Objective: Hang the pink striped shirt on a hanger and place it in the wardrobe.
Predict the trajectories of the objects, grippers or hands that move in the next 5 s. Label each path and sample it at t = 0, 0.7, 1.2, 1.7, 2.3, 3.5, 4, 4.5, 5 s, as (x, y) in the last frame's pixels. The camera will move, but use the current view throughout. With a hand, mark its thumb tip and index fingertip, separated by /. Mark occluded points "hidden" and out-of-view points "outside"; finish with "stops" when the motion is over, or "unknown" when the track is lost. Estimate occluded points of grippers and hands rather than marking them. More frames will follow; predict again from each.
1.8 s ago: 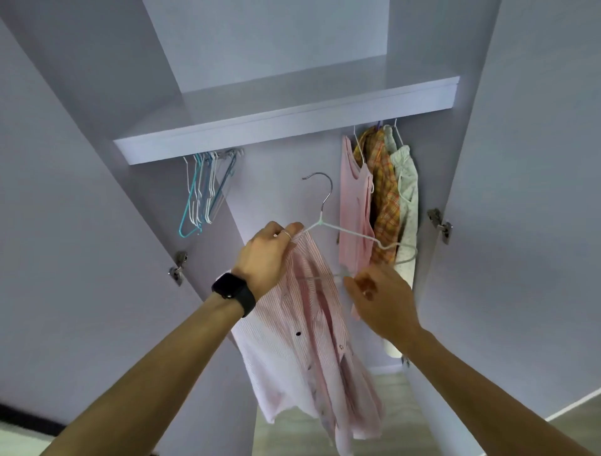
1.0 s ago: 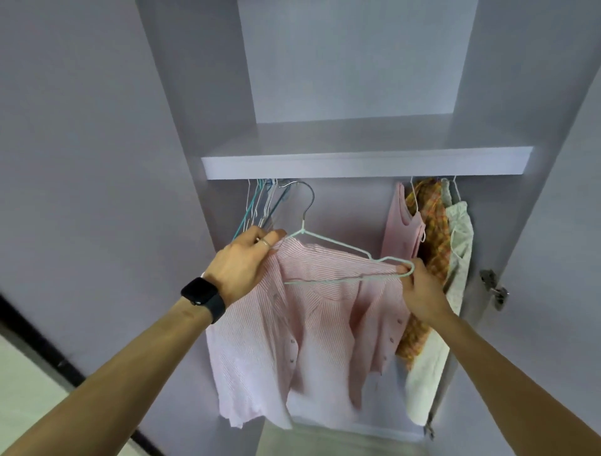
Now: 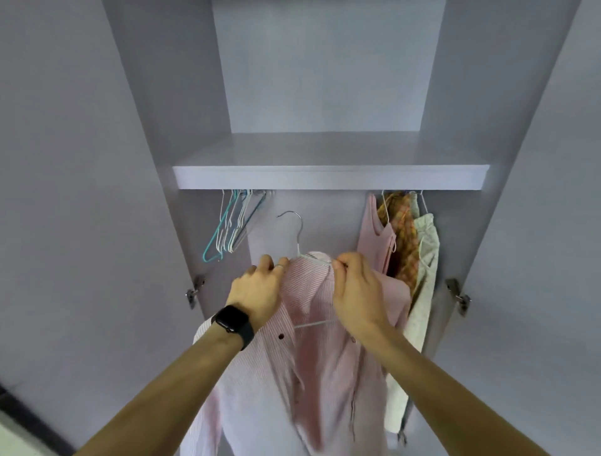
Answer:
pink striped shirt: (305, 367) (311, 365) (304, 368) (315, 390) (322, 381) (321, 353) (332, 309) (352, 281) (356, 260)
pale mint hanger: (305, 268) (312, 266) (303, 271) (319, 281) (322, 286) (322, 255) (330, 236) (351, 220) (362, 191)
left hand: (270, 283)/(283, 256) (279, 281)/(292, 259) (279, 288)/(275, 272) (298, 293)/(298, 281) (317, 284)/(314, 285) (292, 244)/(296, 224) (306, 207)/(306, 176) (311, 207)/(307, 181) (310, 206)/(308, 181)
right hand: (338, 263)/(339, 265) (334, 283)/(338, 262) (328, 277)/(323, 265) (338, 290)/(332, 280) (360, 299)/(356, 295) (349, 273)/(351, 274) (349, 251)/(352, 247) (363, 232)/(368, 227) (370, 205)/(375, 200)

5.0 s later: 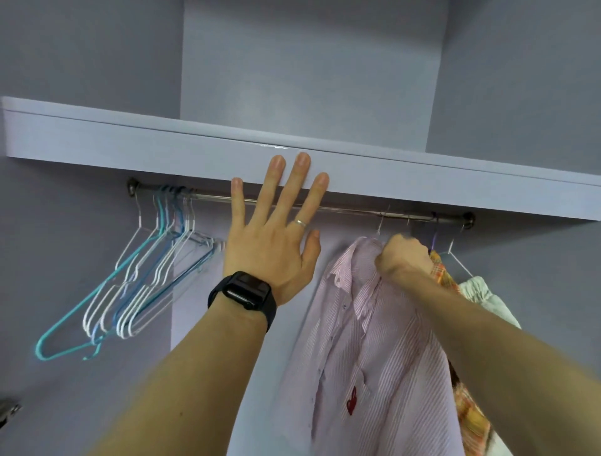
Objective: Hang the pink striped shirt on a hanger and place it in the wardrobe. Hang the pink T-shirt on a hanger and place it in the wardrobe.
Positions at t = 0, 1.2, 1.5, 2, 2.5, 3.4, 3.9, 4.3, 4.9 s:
pink striped shirt: (376, 357) (390, 356) stops
pale mint hanger: (377, 235) (474, 177) (474, 177) hidden hidden hidden hidden hidden hidden
left hand: (313, 229)/(316, 172) outside unknown
right hand: (394, 255)/(396, 252) outside unknown

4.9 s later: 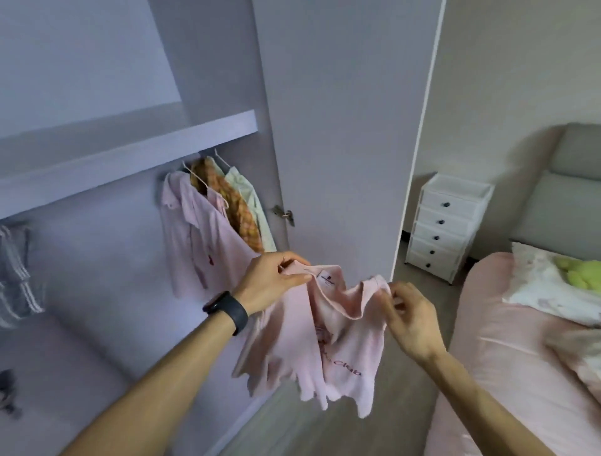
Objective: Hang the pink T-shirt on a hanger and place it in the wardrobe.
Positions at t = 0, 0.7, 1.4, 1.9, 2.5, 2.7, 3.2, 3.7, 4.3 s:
pink printed T-shirt: (315, 338) (231, 319) (203, 322) (190, 350) (86, 412) (48, 422) (40, 425) (57, 432) (205, 367)
white wire hanger: hidden hidden hidden hidden hidden hidden (16, 272) (57, 242) (154, 285)
left hand: (309, 278)/(310, 268) (186, 285)/(163, 300) (153, 295)/(148, 293) (145, 309)/(144, 307) outside outside outside outside (161, 325)/(146, 325)
right hand: (380, 294)/(384, 307) (254, 246)/(261, 252) (209, 275)/(203, 274) (157, 297)/(156, 292) (75, 296)/(61, 292) (33, 287)/(38, 277) (34, 295)/(35, 302) (76, 240)/(86, 246) (223, 281)/(244, 288)

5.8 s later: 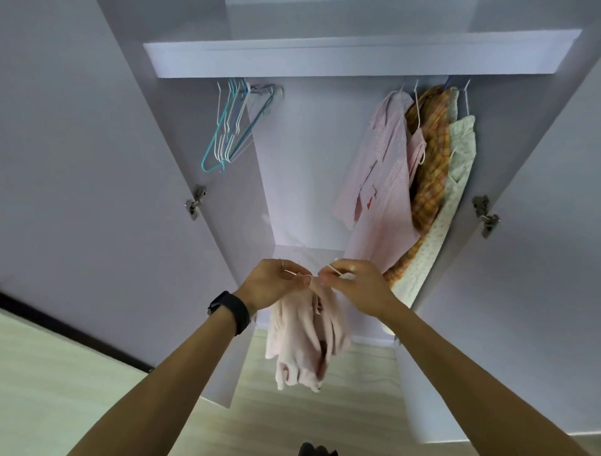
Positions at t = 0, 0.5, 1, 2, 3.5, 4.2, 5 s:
pink printed T-shirt: (305, 334) (313, 339) (305, 321) (280, 333) (306, 296) (322, 275) (328, 301)
white wire hanger: (329, 275) (345, 274) (360, 274) (376, 231) (362, 228) (358, 230) (323, 202)
left hand: (311, 278)/(308, 276) (296, 275)/(293, 270) (262, 297)/(262, 293) (289, 246)/(290, 250) (261, 196)/(267, 196) (247, 182)/(255, 184) (292, 200)/(291, 207)
right hand: (320, 275)/(320, 271) (323, 268)/(319, 269) (346, 255)/(342, 250) (395, 212)/(389, 228) (376, 210)/(381, 232) (367, 214)/(365, 232) (353, 185)/(349, 185)

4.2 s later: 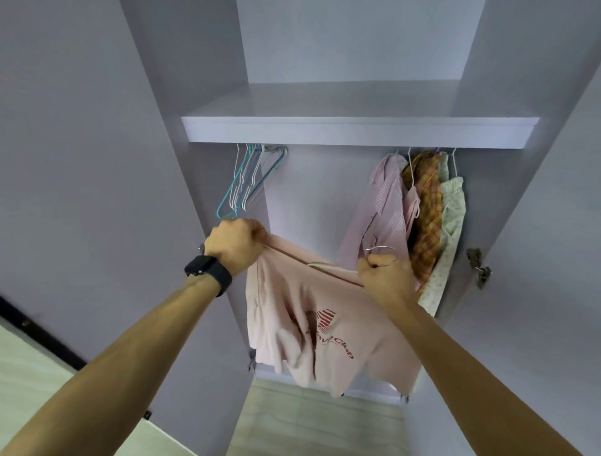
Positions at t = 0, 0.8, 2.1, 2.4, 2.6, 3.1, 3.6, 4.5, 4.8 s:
pink printed T-shirt: (324, 320) (330, 346) (294, 344) (295, 343) (297, 350) (293, 351) (299, 360) (318, 354) (329, 342)
white wire hanger: (357, 277) (326, 251) (278, 272) (277, 269) (285, 278) (285, 286) (287, 289) (307, 283) (319, 258)
left hand: (259, 232)/(266, 233) (298, 249)/(297, 255) (280, 260)/(280, 262) (279, 256)/(281, 260) (294, 269)/(295, 270) (300, 279)/(290, 277) (292, 278)/(275, 272) (317, 274)/(313, 246) (307, 258)/(308, 230)
right hand: (365, 263)/(364, 280) (353, 237)/(349, 237) (376, 302)/(393, 304) (369, 282)/(370, 267) (351, 283)/(351, 284) (343, 277)/(340, 278) (373, 312)/(377, 309) (351, 304)/(351, 308) (356, 282)/(357, 288)

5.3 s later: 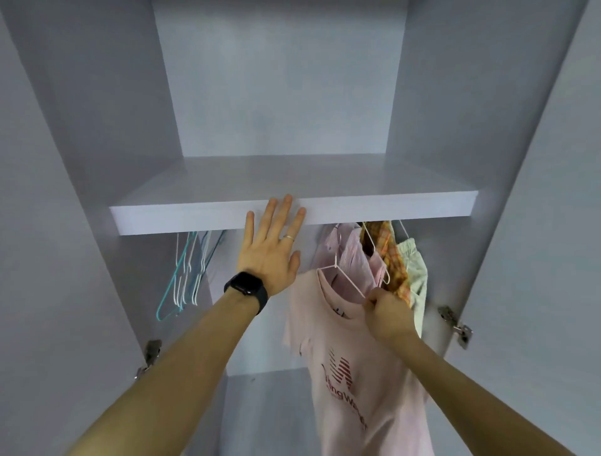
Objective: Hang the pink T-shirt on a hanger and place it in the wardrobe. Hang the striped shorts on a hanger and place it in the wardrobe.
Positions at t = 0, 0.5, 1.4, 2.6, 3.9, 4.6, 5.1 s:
pink printed T-shirt: (357, 371) (347, 337) (322, 299) (357, 300) hidden hidden hidden
white wire hanger: (335, 275) (341, 260) (340, 233) hidden hidden hidden hidden
left hand: (295, 251)/(297, 207) (303, 237)/(295, 201) (307, 237)/(296, 205) (328, 257)/(317, 215) unknown
right hand: (367, 299)/(366, 303) (356, 280)/(354, 280) (341, 249)/(346, 245) (411, 265)/(409, 252) unknown

